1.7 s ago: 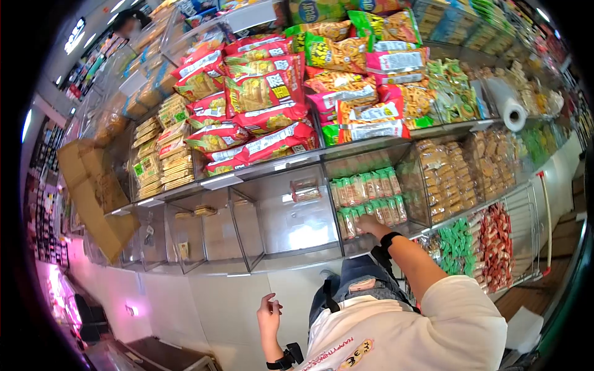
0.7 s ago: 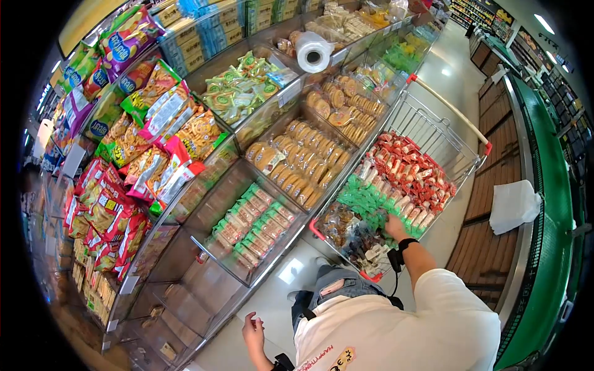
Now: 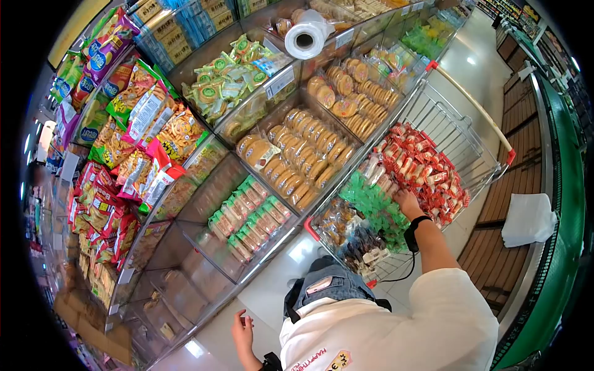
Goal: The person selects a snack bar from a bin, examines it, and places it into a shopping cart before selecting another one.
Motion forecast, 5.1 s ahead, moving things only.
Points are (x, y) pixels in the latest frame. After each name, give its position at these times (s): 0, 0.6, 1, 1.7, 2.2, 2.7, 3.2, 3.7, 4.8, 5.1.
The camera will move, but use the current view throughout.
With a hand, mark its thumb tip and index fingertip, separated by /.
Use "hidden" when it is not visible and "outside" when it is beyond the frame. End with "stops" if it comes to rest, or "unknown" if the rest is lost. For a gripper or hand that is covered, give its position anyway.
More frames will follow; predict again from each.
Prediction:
green-ended wrapped snack bar: (397, 197) (361, 214) (263, 293) (219, 329) (214, 332) (232, 251) (245, 241) (245, 242) hidden hidden
left hand: (248, 318)/(245, 312) (252, 311)/(250, 306) (249, 307)/(250, 302) (222, 334)/(226, 340) (216, 336)/(221, 343) (197, 319)/(203, 318) (195, 316)/(199, 313) (196, 316)/(201, 314) (233, 324)/(231, 321) (252, 328)/(250, 325)
right hand: (401, 204)/(394, 196) (366, 222)/(362, 212) (278, 296)/(267, 286) (225, 327)/(211, 325) (220, 333)/(208, 328) (228, 256)/(235, 247) (239, 246)/(246, 238) (239, 246)/(246, 235) (302, 258)/(301, 251) (375, 249)/(378, 242)

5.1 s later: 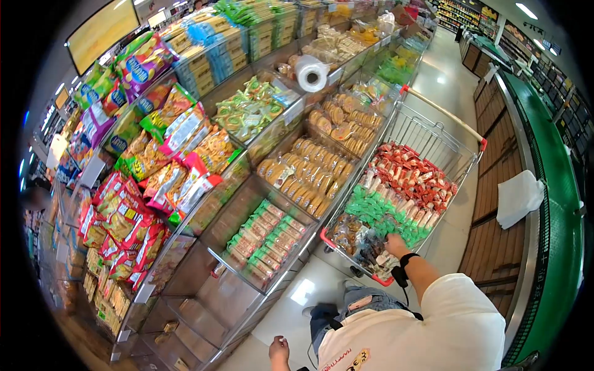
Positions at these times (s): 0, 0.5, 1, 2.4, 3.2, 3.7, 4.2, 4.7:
green-ended wrapped snack bar: hidden hidden hidden (271, 337) (239, 340) (272, 254) stops
left hand: (285, 340)/(281, 338) (317, 336)/(313, 334) (328, 332)/(324, 331) (267, 343)/(269, 351) (232, 341)/(235, 349) (231, 324)/(227, 319) (231, 320)/(228, 316) (235, 325)/(233, 322)
right hand: (387, 244)/(388, 238) (411, 209)/(408, 202) (412, 206)/(410, 203) (284, 335)/(272, 330) (244, 349)/(241, 338) (264, 258)/(273, 255) stops

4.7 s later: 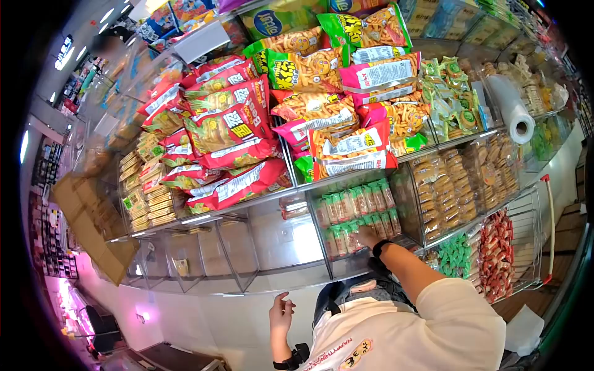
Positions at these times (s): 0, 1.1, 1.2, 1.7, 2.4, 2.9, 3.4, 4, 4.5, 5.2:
green-ended wrapped snack bar: hidden hidden hidden hidden hidden (479, 260) (429, 289) (342, 325) (323, 319) (351, 256)
left hand: (289, 302)/(288, 295) (309, 310)/(309, 304) (312, 309)/(313, 303) (344, 319)/(342, 310) (364, 326)/(363, 317) (360, 329)/(357, 320) (379, 314)/(379, 307) (327, 320)/(326, 326) (314, 318)/(311, 318) (312, 279)/(314, 278)
right hand: (350, 237)/(361, 236) (412, 290)/(415, 283) (420, 294)/(425, 288) (467, 283)/(471, 276) (475, 262)/(475, 257) (476, 266)/(479, 260) (427, 299)/(430, 290) (347, 332)/(351, 317) (325, 328)/(331, 316) (351, 265)/(355, 258)

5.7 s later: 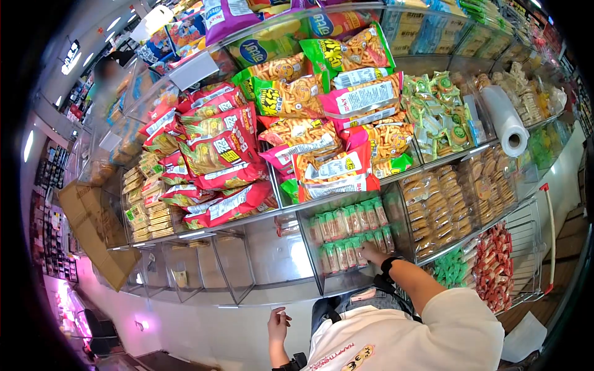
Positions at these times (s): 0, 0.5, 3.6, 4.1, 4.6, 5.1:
green-ended wrapped snack bar: hidden hidden hidden hidden (336, 366) outside

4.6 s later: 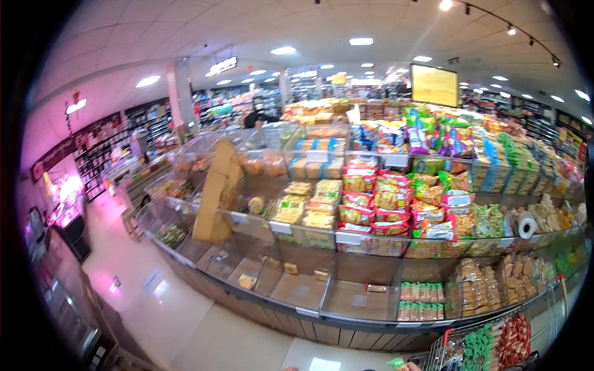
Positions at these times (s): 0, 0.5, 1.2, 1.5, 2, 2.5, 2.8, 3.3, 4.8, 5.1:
green-ended wrapped snack bar: (399, 365) (375, 351) (359, 343) (322, 368) (289, 367) (277, 363) outside (412, 309) (433, 308) (434, 309)
left hand: (302, 370)/(303, 367) (365, 351)/(360, 360) (344, 342)/(346, 350) (309, 368)/outside outside outside outside (321, 352)/(322, 351) (377, 326)/(377, 327) (381, 326)/(380, 326)
right hand: outside/(400, 367) (381, 357)/(374, 351) (369, 352)/(360, 347) outside (294, 352)/(294, 348) (281, 358)/(284, 349) outside (408, 315)/(412, 314) (423, 310)/(429, 305) (421, 310)/(428, 307)

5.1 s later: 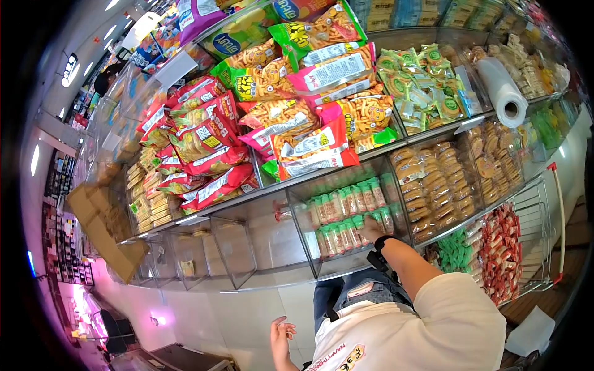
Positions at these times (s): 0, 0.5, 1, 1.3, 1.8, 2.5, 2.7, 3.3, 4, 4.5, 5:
green-ended wrapped snack bar: hidden hidden hidden hidden hidden (478, 259) (472, 271) (301, 336) (254, 357) (247, 361) (256, 351)
left hand: (283, 324)/(285, 319) (300, 288)/(302, 284) (348, 271)/(349, 267) (331, 280)/(331, 278) (321, 298)/(323, 295) (324, 300)/(326, 296) (331, 294)/(333, 290) (307, 340)/(302, 330) (247, 357)/(247, 357) (247, 364)/(247, 365) (250, 356)/(252, 356)
right hand: (357, 232)/(367, 220) (385, 240)/(387, 234) (455, 266)/(462, 259) (470, 265)/(474, 251) (472, 259)/(470, 246) (473, 262)/(480, 255) (465, 273)/(472, 267) (302, 342)/(304, 331) (265, 361)/(256, 357) (248, 356)/(244, 355) (265, 347)/(260, 344)

